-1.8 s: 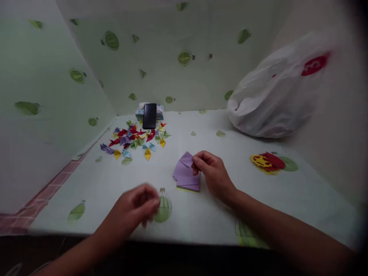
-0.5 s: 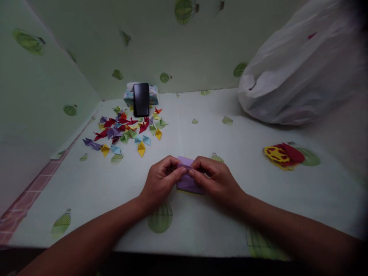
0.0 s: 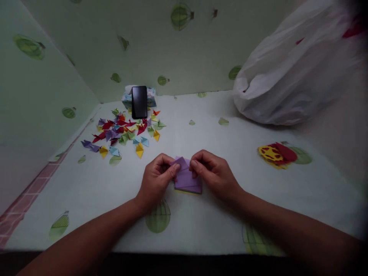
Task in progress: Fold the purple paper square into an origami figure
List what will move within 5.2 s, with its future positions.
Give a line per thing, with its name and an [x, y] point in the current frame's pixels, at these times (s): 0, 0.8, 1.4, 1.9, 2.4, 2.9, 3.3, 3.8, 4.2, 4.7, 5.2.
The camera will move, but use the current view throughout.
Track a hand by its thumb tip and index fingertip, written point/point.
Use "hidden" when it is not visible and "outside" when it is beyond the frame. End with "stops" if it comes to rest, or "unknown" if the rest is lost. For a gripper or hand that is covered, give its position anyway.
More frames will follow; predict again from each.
left hand: [181, 165]/[176, 168] [181, 166]/[180, 173] [178, 162]/[175, 165] [180, 165]/[178, 168] [182, 169]/[175, 167] [182, 169]/[176, 165] [183, 170]/[176, 166] [182, 170]/[176, 167] [182, 170]/[179, 169] [181, 173]/[184, 174] [185, 176]/[186, 173]
right hand: [190, 163]/[191, 168] [187, 168]/[190, 176] [186, 167]/[186, 172] [186, 171]/[185, 175] [185, 174]/[190, 173] [185, 174]/[189, 175] [186, 175]/[190, 175] [184, 175]/[189, 175] [185, 173]/[190, 175] [187, 173]/[189, 178] [187, 173]/[190, 179]

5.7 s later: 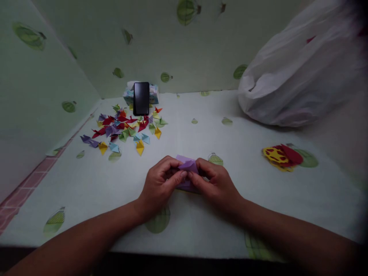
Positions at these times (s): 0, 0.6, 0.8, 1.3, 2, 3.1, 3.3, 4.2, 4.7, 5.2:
small folded purple origami paper: [189, 166] [188, 168] [188, 169] [188, 170] [184, 166] [181, 168] [181, 168] [182, 174] [186, 174] [188, 165]
left hand: [186, 172]/[186, 171] [184, 172]/[186, 171] [184, 172]/[185, 172] [186, 173]/[185, 173] [181, 167]/[180, 167] [182, 166]/[181, 170] [183, 168]/[181, 170] [183, 165]/[182, 167] [193, 179]/[185, 186] [184, 166]/[183, 171]
right hand: [189, 173]/[196, 182] [189, 174]/[199, 184] [188, 175]/[198, 185] [188, 176]/[197, 185] [189, 172]/[193, 176] [188, 171]/[189, 178] [188, 172]/[191, 180] [188, 175]/[193, 183] [188, 169]/[194, 177] [191, 164]/[196, 172]

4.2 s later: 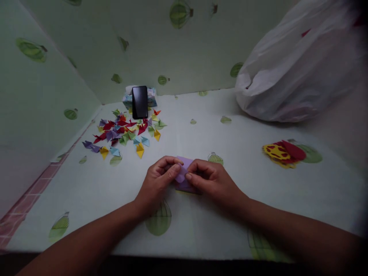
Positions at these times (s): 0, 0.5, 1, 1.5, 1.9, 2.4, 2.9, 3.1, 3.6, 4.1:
small folded purple origami paper: [181, 175] [185, 175] [187, 166] [185, 167] [185, 169] [180, 167] [179, 164] [180, 165] [181, 167] [182, 168]
left hand: [181, 166]/[181, 168] [192, 180]/[185, 187] [182, 167]/[182, 172] [184, 168]/[181, 176] [185, 170]/[181, 178] [179, 165]/[177, 173] [181, 165]/[175, 170] [182, 167]/[180, 174] [183, 170]/[179, 178] [180, 165]/[180, 172]
right hand: [186, 176]/[193, 183] [186, 170]/[192, 177] [189, 165]/[195, 172] [187, 168]/[194, 175] [188, 166]/[192, 174] [185, 172]/[189, 178] [188, 167]/[187, 172] [188, 169]/[188, 173] stops

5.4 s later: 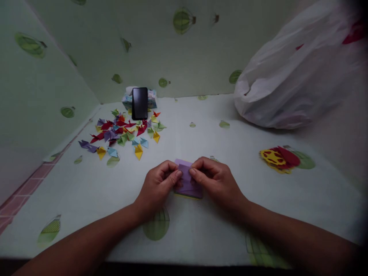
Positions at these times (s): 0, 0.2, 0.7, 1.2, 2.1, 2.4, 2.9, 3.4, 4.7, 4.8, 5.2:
small folded purple origami paper: [185, 172] [184, 172] [184, 169] [184, 171] [184, 171] [183, 170] [184, 169] [185, 174] [179, 166] [180, 166] [184, 173]
left hand: [183, 172]/[181, 177] [182, 171]/[179, 174] [182, 171]/[176, 167] [182, 172]/[177, 168] [180, 169]/[181, 167] [180, 167]/[180, 167] [182, 170]/[182, 167] [184, 174]/[183, 174] [183, 170]/[181, 168] [185, 172]/[182, 168] [185, 172]/[182, 175]
right hand: [190, 170]/[192, 177] [189, 170]/[192, 177] [188, 170]/[192, 176] [188, 171]/[189, 166] [187, 176]/[185, 166] [186, 176]/[185, 167] [185, 173]/[185, 169] [186, 174]/[188, 175] [194, 163]/[193, 167] [192, 166]/[192, 168] [189, 172]/[190, 178]

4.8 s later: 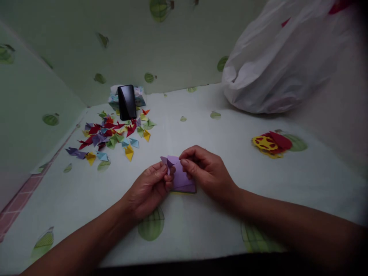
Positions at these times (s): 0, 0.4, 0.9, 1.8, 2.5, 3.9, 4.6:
small folded purple origami paper: [168, 164] [174, 170] [173, 170] [173, 172] [170, 168] [171, 166] [172, 172]
left hand: [172, 169]/[172, 165] [175, 170]/[172, 173] [174, 172]/[170, 172] [175, 170]/[177, 169] [170, 165]/[174, 168] [168, 165]/[171, 165] [168, 164]/[172, 171]
right hand: [181, 162]/[181, 164] [178, 168]/[179, 175] [177, 170]/[179, 173] [178, 169]/[176, 169] [176, 172]/[172, 170] [179, 167]/[176, 173] [179, 168]/[178, 169]

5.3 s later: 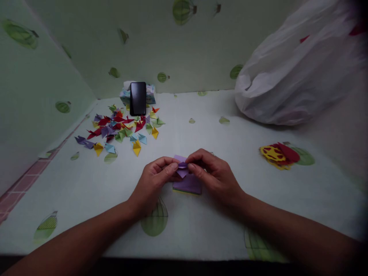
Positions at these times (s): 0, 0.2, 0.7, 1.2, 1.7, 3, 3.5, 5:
small folded purple origami paper: [182, 169] [182, 168] [184, 171] [184, 173] [184, 173] [183, 177] [182, 175] [183, 172]
left hand: [180, 164]/[181, 166] [179, 163]/[181, 167] [186, 171]/[184, 167] [184, 171]/[181, 169] [184, 172]/[180, 170] [183, 172]/[183, 175] [179, 166]/[182, 175] [181, 169]/[180, 169]
right hand: [188, 165]/[187, 167] [188, 166]/[186, 163] [189, 167]/[187, 169] [188, 169]/[186, 171] [187, 169]/[186, 170] [189, 171]/[184, 176] [190, 170]/[182, 173] [187, 169]/[187, 167]

